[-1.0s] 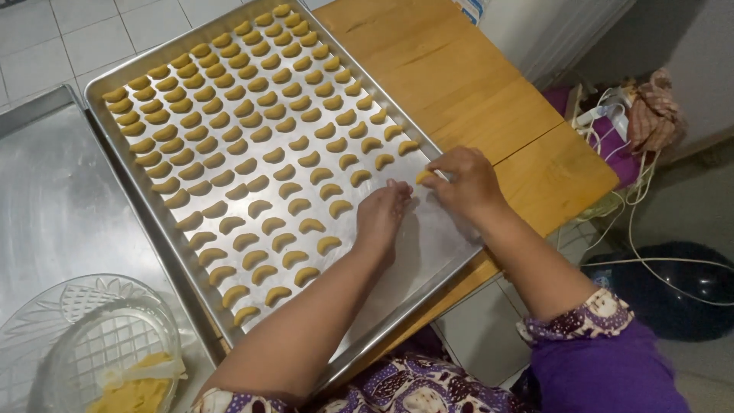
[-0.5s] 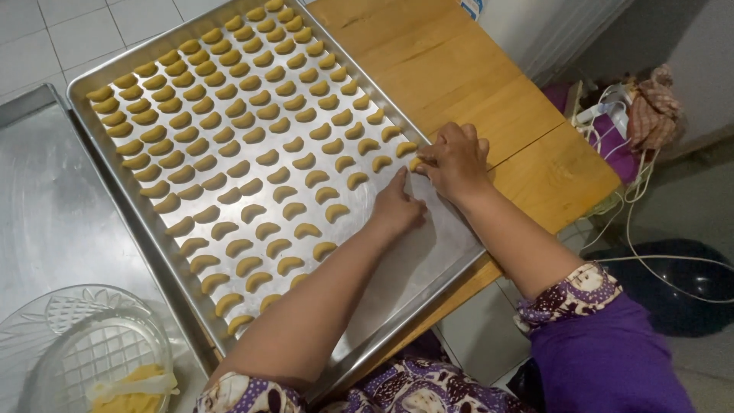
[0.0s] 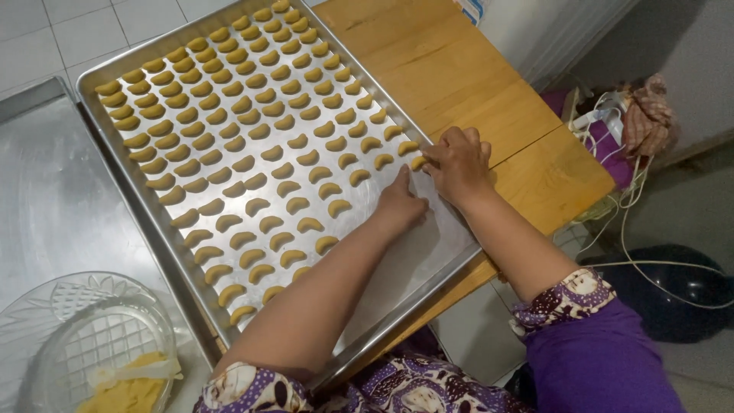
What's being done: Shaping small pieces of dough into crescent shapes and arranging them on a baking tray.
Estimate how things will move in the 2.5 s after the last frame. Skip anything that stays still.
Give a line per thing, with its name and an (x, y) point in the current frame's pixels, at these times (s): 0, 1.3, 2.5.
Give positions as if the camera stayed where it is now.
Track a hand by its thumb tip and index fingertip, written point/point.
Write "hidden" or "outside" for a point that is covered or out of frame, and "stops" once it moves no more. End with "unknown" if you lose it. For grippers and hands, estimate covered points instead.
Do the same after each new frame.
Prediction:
crescent-shaped dough piece: (419, 163) (300, 247) (300, 247)
small white plastic spatula: (138, 372) (117, 349) (82, 387)
left hand: (423, 204)/(404, 170) outside outside
right hand: (428, 170)/(428, 160) (157, 343)/(144, 337) (112, 384)/(125, 381)

